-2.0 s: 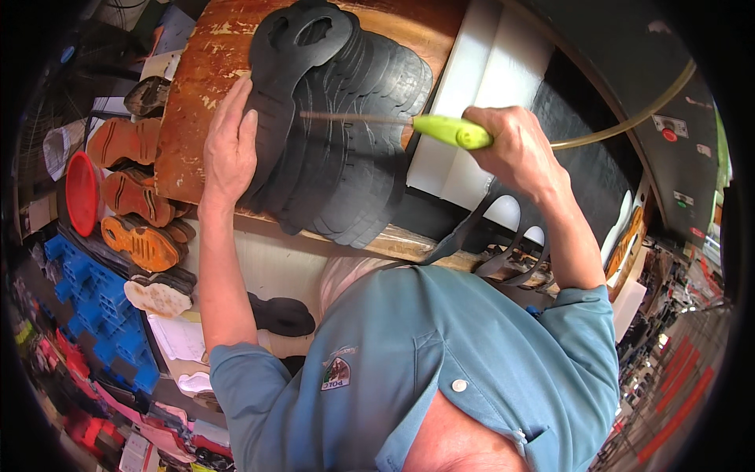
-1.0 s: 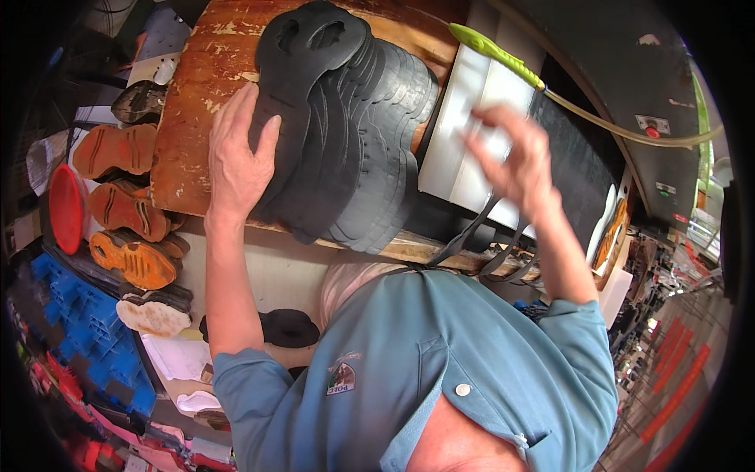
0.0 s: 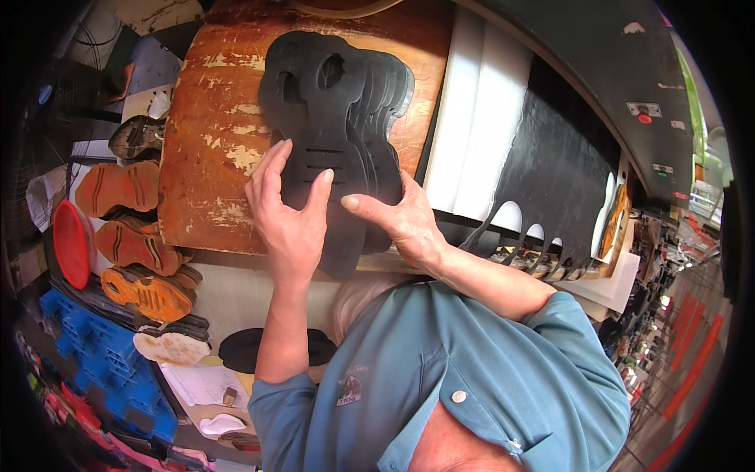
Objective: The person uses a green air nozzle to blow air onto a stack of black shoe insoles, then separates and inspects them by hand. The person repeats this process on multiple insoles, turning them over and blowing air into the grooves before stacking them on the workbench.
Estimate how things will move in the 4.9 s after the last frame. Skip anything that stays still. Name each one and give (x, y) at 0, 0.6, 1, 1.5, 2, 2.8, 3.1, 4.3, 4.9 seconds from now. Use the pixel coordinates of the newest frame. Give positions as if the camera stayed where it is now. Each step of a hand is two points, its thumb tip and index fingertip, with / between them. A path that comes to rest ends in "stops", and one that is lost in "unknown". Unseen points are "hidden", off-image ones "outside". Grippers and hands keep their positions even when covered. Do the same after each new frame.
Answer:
stack of black insoles: (334, 144) (337, 164) (317, 124) (324, 164) (329, 149) (329, 152) (329, 160) (324, 162) (294, 187)
left hand: (325, 175)/(286, 144) (334, 209)/(312, 165) (284, 243)/(241, 150) (290, 219)/(275, 150) (290, 218)/(264, 155) (284, 238)/(247, 163) (283, 229)/(246, 159) (288, 233)/(248, 159) (282, 237)/(232, 162)
right hand: (348, 200)/(357, 164) (372, 206)/(353, 171) (371, 286)/(349, 239) (362, 163)/(282, 110) (373, 138)/(330, 77) (385, 197)/(364, 63) (382, 194)/(345, 80) (364, 193)/(349, 59) (314, 213)/(267, 127)

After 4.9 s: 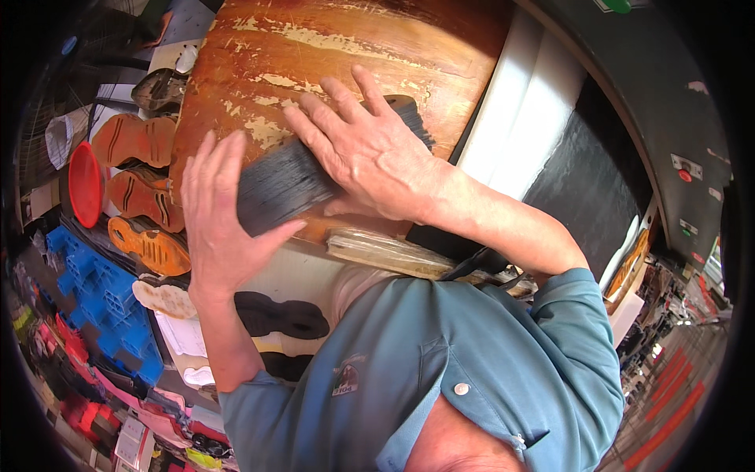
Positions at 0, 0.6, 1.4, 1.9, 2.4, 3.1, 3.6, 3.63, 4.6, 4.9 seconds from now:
stack of black insoles: (309, 171) (294, 182) (298, 166) (294, 356) (305, 376) (282, 385) (268, 391) stops
stack of black insoles: (281, 316) (281, 316) (281, 316) (281, 316) (281, 316) (281, 316) (281, 316) (281, 316) (253, 330) (262, 352)
left hand: (291, 217)/(246, 138) (281, 215)/(231, 151) (282, 196)/(234, 144) (210, 361)/(149, 306) (266, 372)/(244, 344) (252, 381)/(246, 373) (245, 382)/(235, 372) (243, 370)/(236, 358) (258, 336)/(256, 322) (258, 352)/(264, 324)
right hand: (327, 197)/(290, 103) (314, 196)/(299, 124) (333, 173)/(328, 126) (353, 326)/(309, 240) (336, 376)/(319, 345) (296, 392)/(286, 361) (251, 307)/(252, 275) (250, 301)/(256, 270) (271, 339)/(253, 306) (279, 370)/(261, 321)

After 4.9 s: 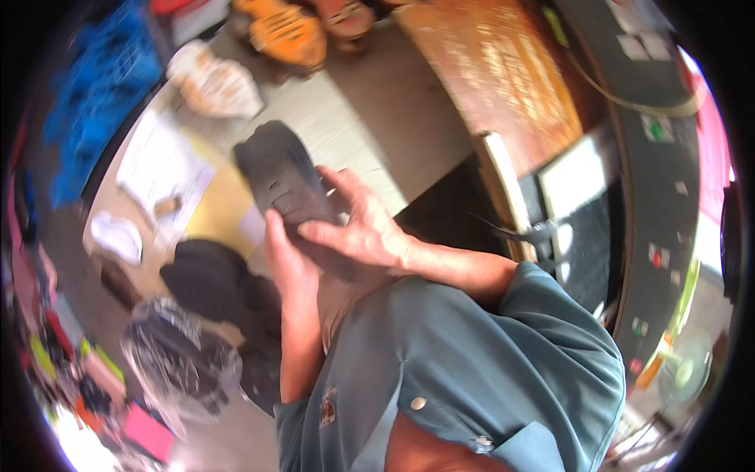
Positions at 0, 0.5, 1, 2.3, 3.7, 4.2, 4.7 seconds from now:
green air nozzle with hose: (556, 28) (556, 28) (556, 28) hidden (574, 228) (564, 216) (562, 209)
stack of black insoles: (295, 201) (550, 192) (553, 170) (543, 141) (531, 132) (522, 125) (516, 120)
left hand: (263, 213)/(289, 193) (502, 140)/(502, 144) (528, 171)/(523, 120) (521, 144)/(530, 95) (502, 104)/(503, 70) (492, 81)/(495, 53) (492, 78)/(487, 47)
right hand: (305, 234)/(321, 171) (527, 216)/(541, 173) (531, 196)/(514, 183) (574, 89)/(582, 85) (569, 236)/(578, 230) (560, 230)/(565, 226) (559, 226)/(565, 219)

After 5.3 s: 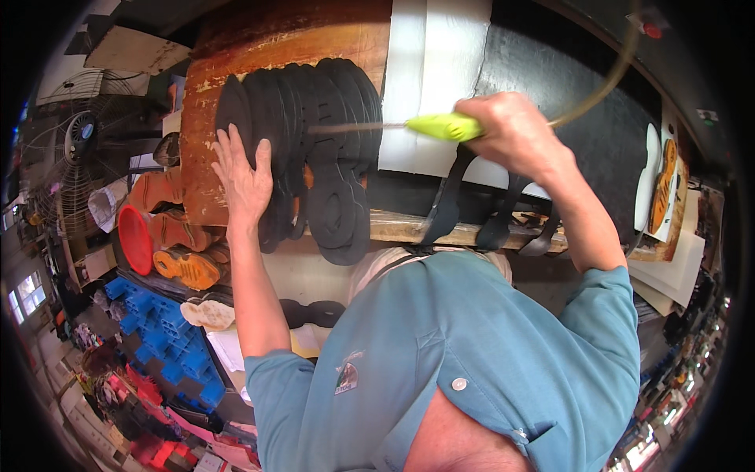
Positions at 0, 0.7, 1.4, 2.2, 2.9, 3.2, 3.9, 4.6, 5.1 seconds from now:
green air nozzle with hose: (446, 126) (486, 134) (471, 172) (466, 172) (440, 177) (376, 133) (338, 100) (372, 127) (401, 143)
stack of black insoles: (304, 151) (305, 149) (293, 147) (284, 150) (272, 152) (273, 152) (266, 151) (269, 147) (271, 145)
left hand: (269, 143)/(233, 124) (316, 162)/(258, 114) (336, 174)/(290, 122) (256, 151)/(212, 126) (211, 156)/(199, 141) (211, 154)/(192, 138) (203, 141)/(187, 123) (218, 140)/(193, 122) (228, 145)/(194, 125)
right hand: (466, 138)/(464, 125) (508, 147)/(508, 139) (502, 166)/(502, 157) (493, 173)/(494, 167) (468, 176)/(468, 169) (403, 139)/(401, 128) (353, 108)/(355, 99) (393, 124)/(392, 119) (420, 138)/(419, 134)

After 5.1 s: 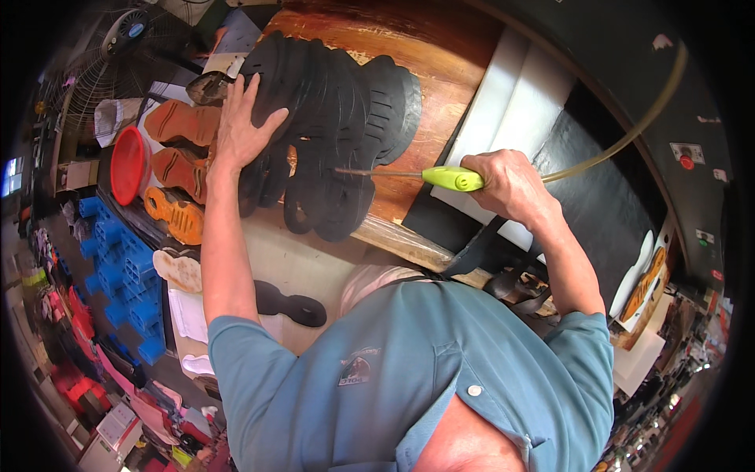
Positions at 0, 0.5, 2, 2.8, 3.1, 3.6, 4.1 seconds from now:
green air nozzle with hose: (453, 178) (491, 199) (483, 188) (382, 169) (408, 151) (469, 174) (502, 114)
stack of black insoles: (321, 127) (323, 132) (297, 122) stops
left hand: (280, 109)/(254, 73) (280, 106)/(256, 72) (274, 106)/(253, 74) (250, 99)/(244, 77) (264, 99)/(249, 74) (325, 135)/(284, 74) (268, 100)/(246, 73)
right hand: (472, 181)/(472, 177) (507, 208)/(501, 199) (499, 206)/(499, 195) (413, 162)/(417, 158) (426, 161)/(433, 154) (478, 183)/(483, 179) (509, 127)/(519, 115)

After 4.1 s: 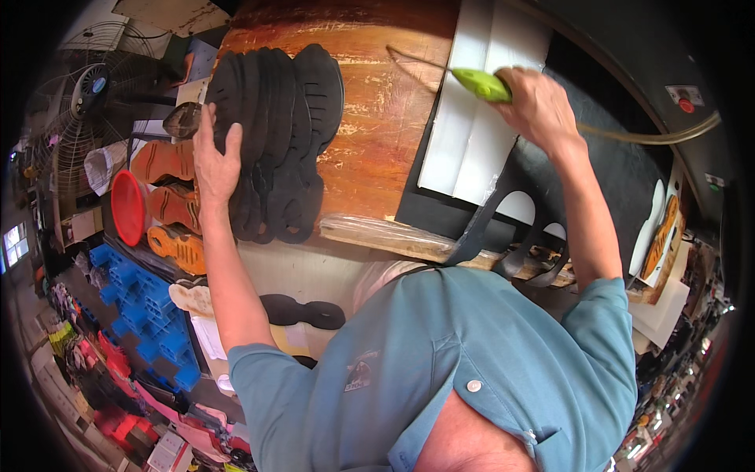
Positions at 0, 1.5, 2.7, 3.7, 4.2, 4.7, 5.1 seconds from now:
green air nozzle with hose: (480, 84) outside stops
stack of black insoles: (274, 139) (346, 165) (297, 89) (354, 137) (353, 147) (337, 186) (330, 180)
single black insole: hidden hidden hidden hidden hidden (325, 164) (293, 168)
left hand: (237, 124)/(210, 101) (279, 159)/(284, 129) (298, 176)/(280, 122) (361, 165)/(345, 103) (356, 174)/(367, 102) (279, 186)/(272, 177) (186, 202)/(179, 199)
right hand: (490, 96)/(499, 80) (332, 183)/(333, 136) (345, 169)/(355, 80) (350, 160)/(345, 82) (389, 173)/(387, 109) (392, 174)/(378, 117) (384, 171)/(376, 122)

